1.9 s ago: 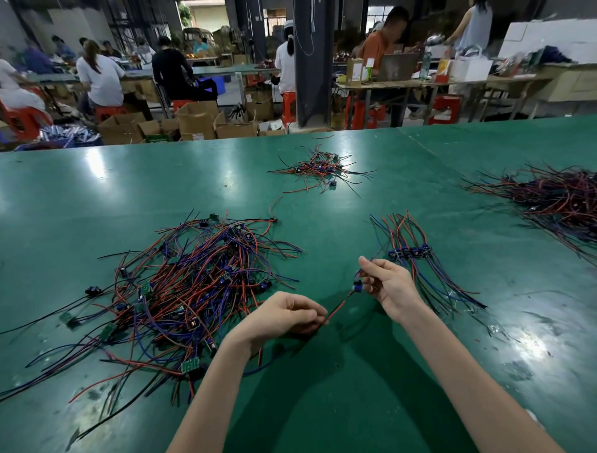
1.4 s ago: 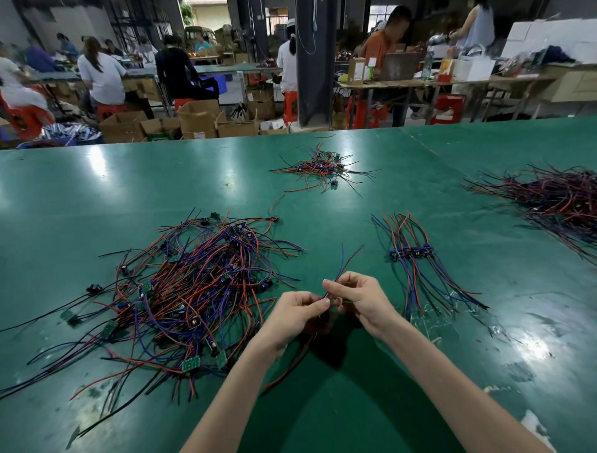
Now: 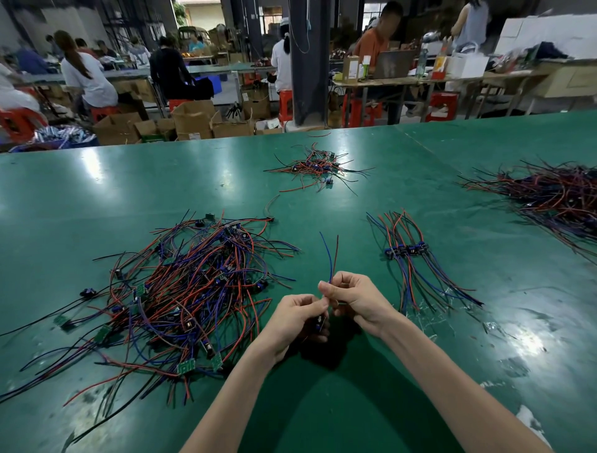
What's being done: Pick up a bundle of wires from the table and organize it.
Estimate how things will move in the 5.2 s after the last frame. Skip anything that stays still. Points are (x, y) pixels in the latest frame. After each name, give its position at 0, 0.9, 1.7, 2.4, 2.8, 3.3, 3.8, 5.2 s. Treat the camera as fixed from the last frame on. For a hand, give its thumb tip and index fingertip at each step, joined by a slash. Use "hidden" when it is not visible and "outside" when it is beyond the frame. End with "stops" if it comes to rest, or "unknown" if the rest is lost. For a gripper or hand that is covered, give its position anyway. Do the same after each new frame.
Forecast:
small circuit board with red, blue and black wires: (320, 319) (319, 321) (310, 315) (307, 314) (307, 317) (312, 318) (301, 293) (304, 283)
left hand: (328, 302)/(325, 315) (332, 303)/(327, 319) (322, 298)/(317, 315) (320, 299)/(315, 314) (321, 301)/(315, 318) (327, 302)/(325, 318) (304, 281)/(308, 284) (314, 290)/(317, 296)
right hand: (318, 286)/(335, 291) (347, 258)/(362, 273) (362, 253)/(362, 266) (353, 258)/(364, 271) (356, 253)/(369, 271) (357, 260)/(365, 269) (314, 285)/(314, 295) (304, 300)/(299, 311)

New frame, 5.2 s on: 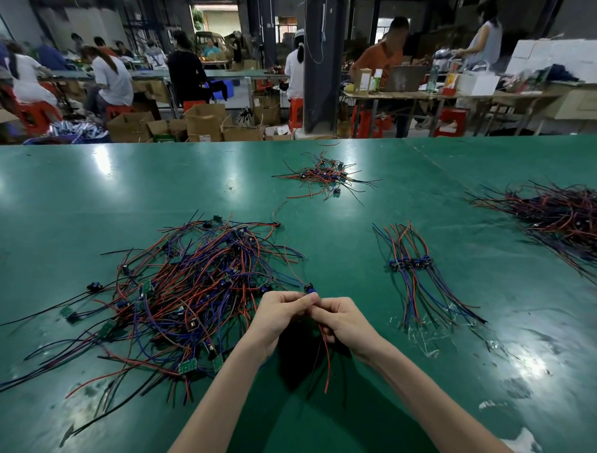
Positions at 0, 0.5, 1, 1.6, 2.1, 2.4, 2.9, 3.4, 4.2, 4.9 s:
small circuit board with red, blue and black wires: (309, 290) (309, 293) (307, 293) (281, 281) (269, 276) (265, 273) (260, 272) (289, 284) (390, 271) (387, 275)
left hand: (318, 298)/(321, 304) (320, 305)/(319, 309) (318, 304)/(316, 313) (290, 284)/(282, 299) (279, 277)/(276, 293) (274, 276)/(277, 289) (268, 272)/(272, 285) (301, 287)/(300, 299) (311, 294)/(300, 276) (311, 296)/(311, 287)
right hand: (307, 307)/(302, 317) (304, 320)/(302, 324) (306, 314)/(314, 327) (290, 329)/(298, 336) (289, 341)/(293, 342) (290, 343)/(292, 339) (299, 341)/(285, 345) (303, 323)/(303, 334) (385, 280)/(382, 287) (372, 279)/(378, 275)

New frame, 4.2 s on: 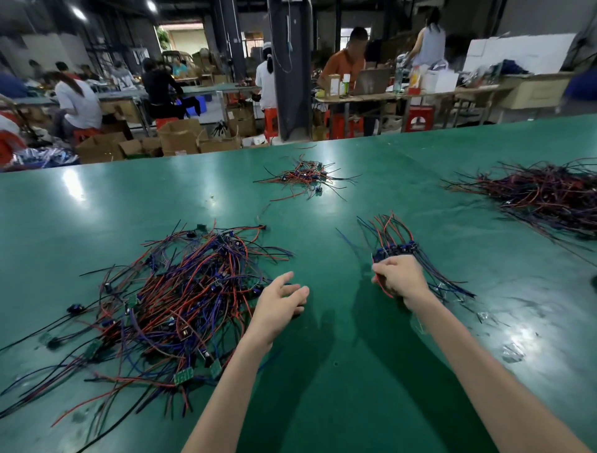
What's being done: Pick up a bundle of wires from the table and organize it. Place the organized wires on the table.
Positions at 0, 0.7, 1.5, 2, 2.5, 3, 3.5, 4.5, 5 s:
small circuit board with red, blue and black wires: hidden hidden (220, 272) (218, 258) (289, 279) (318, 298) (322, 306) (325, 313) (335, 320)
left hand: (304, 289)/(291, 272) (304, 290)/(303, 281) (226, 271)/(222, 265) (213, 260)/(218, 262) (302, 261)/(303, 267) (317, 291)/(321, 289) (326, 301)/(327, 302) (328, 304)/(331, 306) (344, 312)/(349, 320)
right hand: (375, 267)/(372, 274) (362, 268)/(368, 264) (322, 286)/(322, 281) (324, 285)/(321, 281) (315, 282)/(305, 286) (315, 285)/(318, 291) (317, 281)/(324, 293) (314, 290)/(327, 295) (344, 265)/(353, 273)

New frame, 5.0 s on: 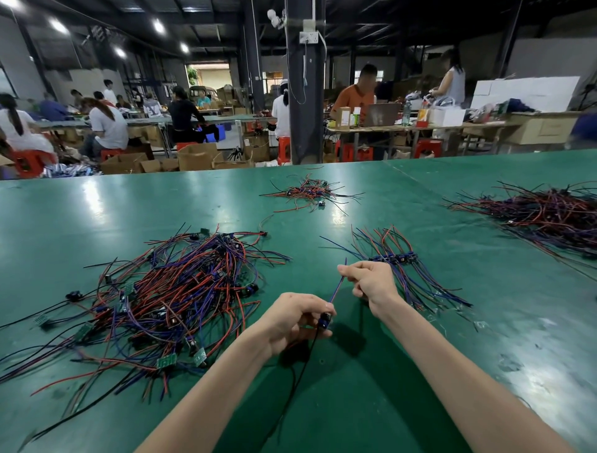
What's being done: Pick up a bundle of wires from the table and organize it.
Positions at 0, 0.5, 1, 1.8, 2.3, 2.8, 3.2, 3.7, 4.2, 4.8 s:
small circuit board with red, blue and black wires: (324, 320) (320, 320) (319, 319) (326, 320) (305, 290) (290, 272) (293, 279) (296, 278) stops
left hand: (331, 310)/(335, 316) (328, 310)/(331, 316) (327, 309)/(330, 316) (335, 310)/(336, 315) (305, 278)/(308, 282) (286, 260)/(287, 264) (290, 265)/(291, 269) (302, 284)/(307, 286) (305, 287)/(302, 293) (305, 293)/(306, 285)
right hand: (337, 269)/(345, 276) (344, 266)/(349, 273) (351, 257)/(356, 265) (357, 255)/(362, 262) (338, 251)/(336, 267) (292, 291)/(293, 296) (294, 295)/(295, 300) (299, 295)/(295, 297) (302, 299)/(297, 306) (301, 300)/(299, 305)

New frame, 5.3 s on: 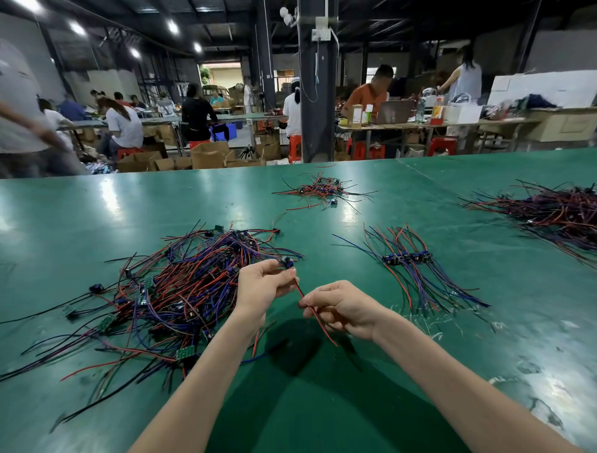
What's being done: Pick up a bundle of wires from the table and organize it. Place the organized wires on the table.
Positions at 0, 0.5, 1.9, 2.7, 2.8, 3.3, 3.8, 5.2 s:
small circuit board with red, blue and black wires: (287, 262) (265, 259) (290, 265) (276, 261) (277, 262) (293, 267) (331, 261) (393, 261)
left hand: (294, 273)/(292, 270) (271, 269)/(268, 266) (298, 273)/(297, 269) (284, 270)/(283, 266) (285, 271)/(284, 267) (301, 277)/(299, 273) (310, 285)/(311, 280) (301, 281)/(305, 273)
right hand: (303, 303)/(303, 308) (308, 324)/(301, 324) (299, 295)/(296, 316) (301, 327)/(308, 337) (305, 330)/(310, 337) (307, 338)/(312, 346) (333, 289)/(335, 295) (374, 268)/(382, 262)

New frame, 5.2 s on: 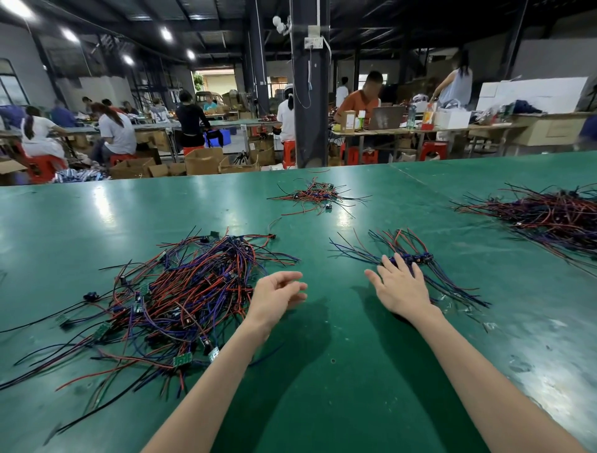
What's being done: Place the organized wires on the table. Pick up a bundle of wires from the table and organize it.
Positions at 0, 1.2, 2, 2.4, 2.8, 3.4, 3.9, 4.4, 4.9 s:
small circuit board with curved red and dark wires: hidden (319, 277) (320, 284) (319, 281) (319, 280) (324, 275) (313, 198) (321, 213) (321, 213)
left hand: (298, 285)/(301, 277) (315, 279)/(313, 272) (309, 293)/(308, 277) (311, 285)/(308, 271) (300, 274)/(302, 261) (317, 287)/(308, 278) (315, 200)/(296, 186) (221, 258)/(214, 260) (218, 235)/(216, 241)
right hand: (369, 270)/(377, 265) (321, 277)/(308, 280) (322, 277)/(324, 275) (320, 281)/(317, 272) (320, 285)/(315, 271) (325, 276)/(326, 270) (338, 271)/(334, 284) (338, 282)/(333, 292) (334, 279)/(339, 284)

